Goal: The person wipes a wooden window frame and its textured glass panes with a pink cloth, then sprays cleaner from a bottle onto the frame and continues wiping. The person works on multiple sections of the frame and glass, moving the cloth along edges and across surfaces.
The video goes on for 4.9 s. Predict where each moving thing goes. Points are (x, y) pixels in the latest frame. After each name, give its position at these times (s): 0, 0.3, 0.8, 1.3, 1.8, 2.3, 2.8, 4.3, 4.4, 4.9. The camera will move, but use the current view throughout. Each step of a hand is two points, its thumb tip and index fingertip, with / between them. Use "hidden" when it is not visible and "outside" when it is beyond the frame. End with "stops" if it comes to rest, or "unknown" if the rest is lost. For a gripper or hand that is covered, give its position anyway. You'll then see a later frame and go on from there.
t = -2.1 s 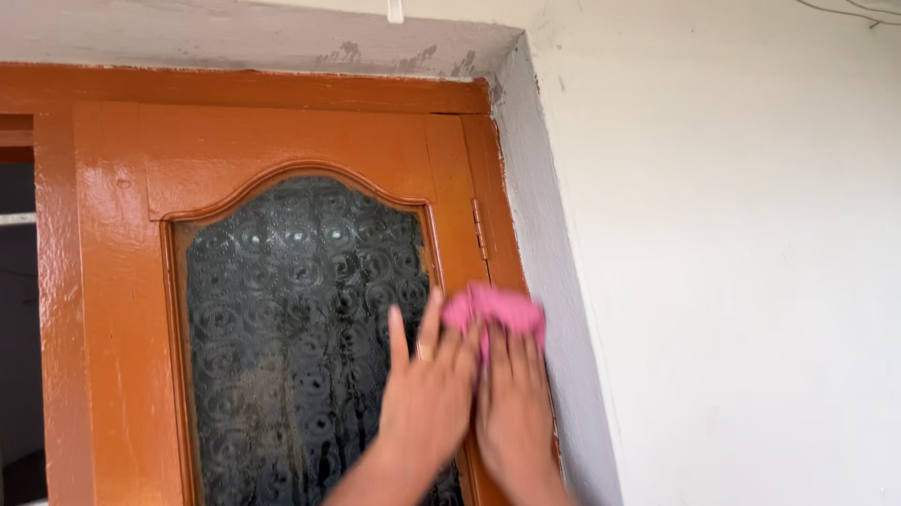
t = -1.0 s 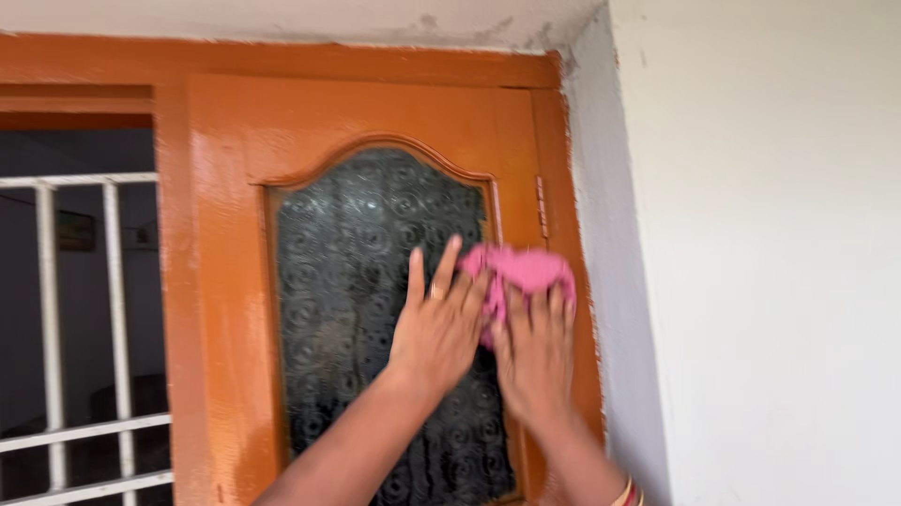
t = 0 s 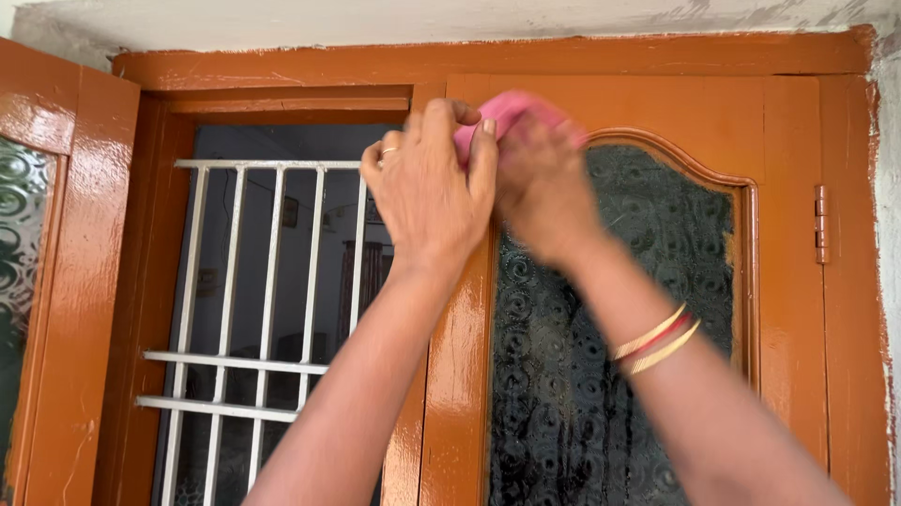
pink cloth: (515, 129) (504, 384) (500, 212) (567, 198) (697, 243) (726, 336) (728, 327) (526, 255) (517, 317) (467, 484)
left hand: (492, 129)/(473, 128) (509, 362)/(506, 325) (507, 264)/(497, 211) (571, 263)/(544, 199) (670, 301)/(690, 235) (780, 428)/(756, 343) (715, 338)/(700, 308) (518, 317)/(501, 259) (490, 393)/(482, 334) outside
right hand: (486, 184)/(484, 122) (466, 459)/(440, 392) (530, 246)/(524, 202) (567, 227)/(556, 188) (687, 295)/(726, 253) (660, 393)/(701, 332) (678, 395)/(703, 348) (513, 297)/(516, 249) (505, 361)/(507, 320) outside/(462, 494)

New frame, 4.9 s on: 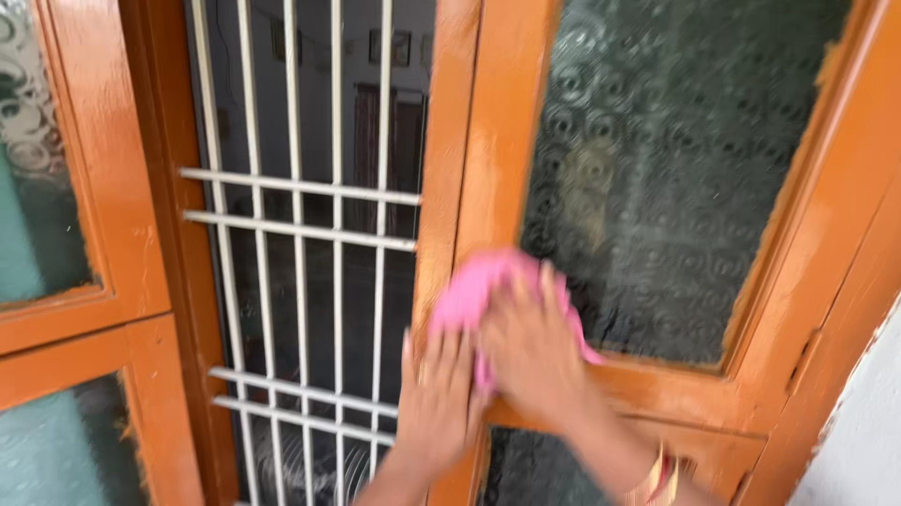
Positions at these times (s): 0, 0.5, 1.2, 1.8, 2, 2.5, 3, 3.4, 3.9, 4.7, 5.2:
pink cloth: (496, 302) (549, 137) (622, 446) (868, 461) (708, 419) (665, 409) (808, 237) (845, 13) (714, 46) outside outside
left hand: (491, 384)/(466, 331) (547, 212)/(529, 149) outside/(636, 452) outside/(878, 459) outside/(703, 412) outside/(644, 398) (861, 334)/(802, 211) (896, 101)/outside (760, 131)/outside outside outside
right hand: (488, 333)/(490, 310) (536, 174)/(560, 154) (607, 498)/(629, 449) (798, 479)/(867, 451) (665, 453)/(687, 410) (657, 449)/(676, 410) (752, 283)/(822, 221) (778, 77)/outside (669, 113)/(698, 9) outside outside

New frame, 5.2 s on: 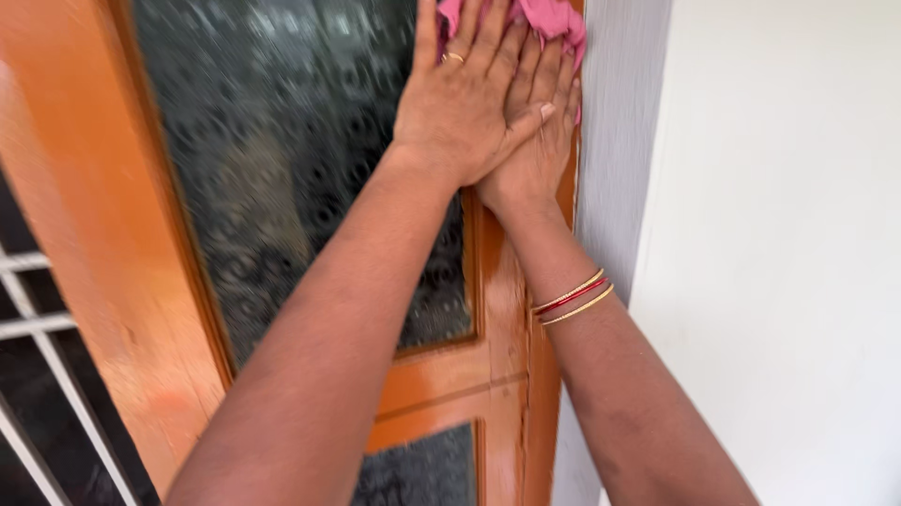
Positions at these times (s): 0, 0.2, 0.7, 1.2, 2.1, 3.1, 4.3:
pink cloth: (521, 21) (524, 186) (549, 401) (557, 396) (487, 457) outside (470, 442)
left hand: (554, 112)/(531, 23) (550, 271)/(530, 186) (537, 444)/(559, 393) (544, 444)/(569, 397) (461, 494)/(485, 442) outside outside/(502, 436)
right hand: (467, 111)/(539, 44) (487, 244)/(542, 198) (536, 442)/(571, 407) (543, 449)/(578, 418) (481, 492)/(512, 450) outside (453, 467)/(473, 433)

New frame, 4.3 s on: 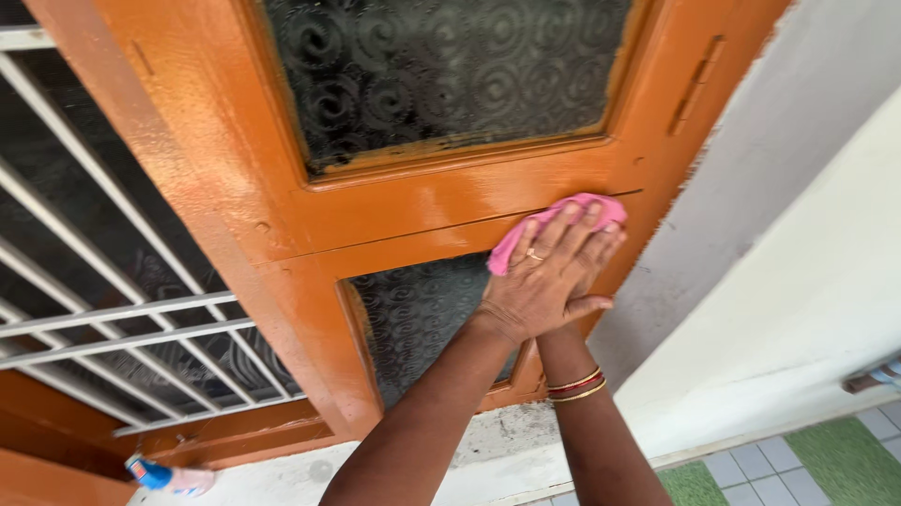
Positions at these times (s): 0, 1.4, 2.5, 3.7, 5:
pink cloth: (556, 231) (489, 369) (429, 403) (396, 434) (382, 335)
left hand: (612, 307)/(614, 229) (508, 422)/(511, 371) (445, 459)/(408, 409) (407, 498)/(363, 450) (424, 403)/(377, 345)
right hand: (521, 252)/(553, 220) (453, 384)/(474, 355) (406, 433)/(407, 404) (398, 457)/(379, 444) (349, 373)/(359, 339)

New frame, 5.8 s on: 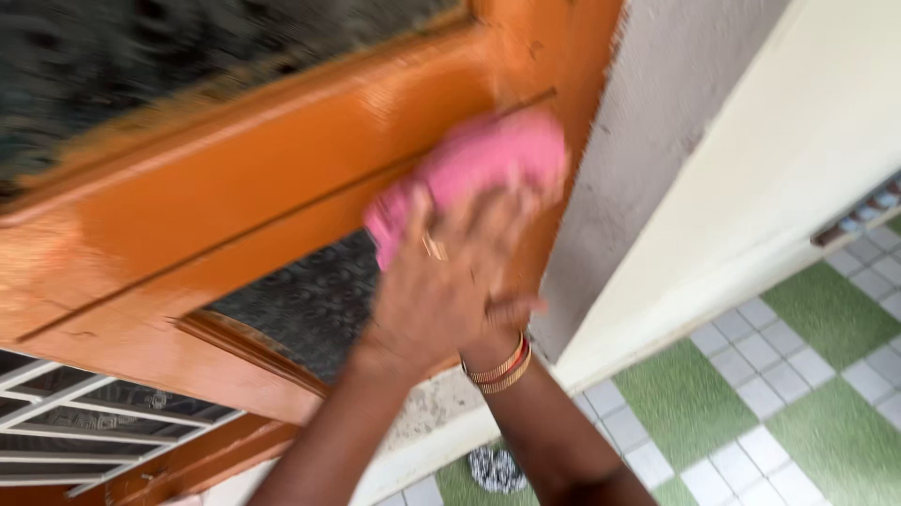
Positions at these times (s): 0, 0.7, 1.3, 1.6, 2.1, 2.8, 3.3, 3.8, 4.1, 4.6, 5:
pink cloth: (472, 176) (513, 302) (495, 297) (497, 319) (442, 354) (491, 322) (391, 369) (291, 391) (219, 350) (347, 319) (292, 387)
orange window shutter with arched glass pane: (183, 49) (183, 49) (183, 49) (183, 49) (183, 49) (183, 49) (183, 49) (183, 49) (183, 49) (183, 49) outside
small orange window shutter with rectangular glass pane: (331, 309) (331, 309) (331, 309) (331, 309) (331, 309) (331, 309) (331, 309) (331, 309) (331, 309) (331, 309) (349, 296)
left hand: (547, 300)/(527, 182) (511, 357)/(539, 317) (490, 358)/(507, 304) (490, 380)/(505, 327) (446, 416)/(448, 358) (502, 373)/(496, 323) (401, 423)/(396, 370) (308, 454)/(282, 398) (188, 459)/(143, 398) (143, 398)/(85, 349) (109, 425)/(114, 364)
right hand: (396, 242)/(457, 182) (447, 340)/(490, 305) (435, 357)/(473, 332) (441, 349)/(481, 323) (431, 369)/(467, 346) (471, 351)/(505, 329) (372, 405)/(407, 377) (238, 440)/(285, 392) (177, 413)/(231, 362) (304, 337)/(327, 309) (274, 416)/(300, 352)

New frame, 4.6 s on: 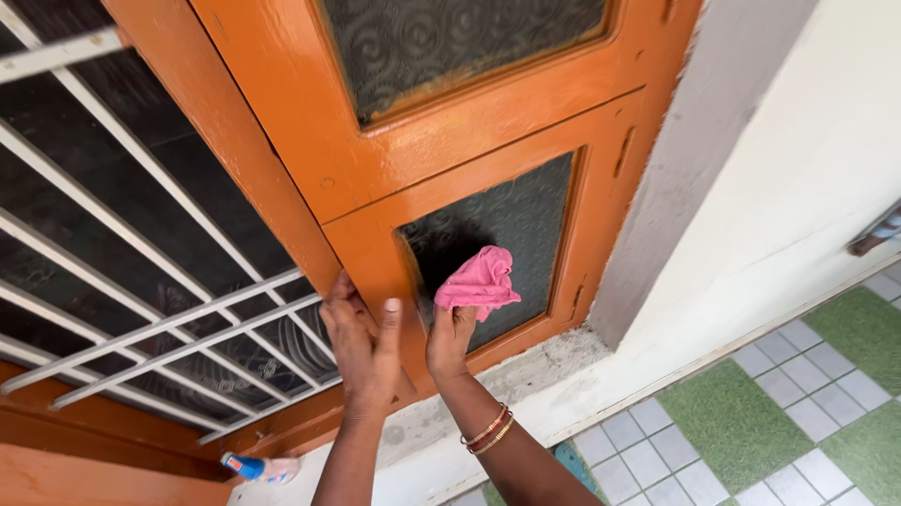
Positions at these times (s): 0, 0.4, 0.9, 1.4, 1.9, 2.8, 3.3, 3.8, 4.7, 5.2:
pink cloth: (479, 282) (467, 309) (553, 233) (539, 223) outside outside hidden hidden outside hidden
orange window shutter with arched glass pane: (465, 21) outside outside outside outside outside outside outside hidden hidden
small orange window shutter with rectangular glass pane: (493, 253) (498, 249) (523, 282) (505, 301) (459, 160) stops
left hand: (392, 295)/(343, 271) (386, 302)/(362, 281) (425, 237)/(395, 195) (425, 250)/(389, 185) outside outside outside (743, 25)/outside (665, 74)/(670, 7) (634, 129)/(675, 33)
right hand: (448, 295)/(460, 277) (459, 326)/(468, 287) (491, 261)/(507, 234) (423, 260)/(548, 149) outside outside unknown

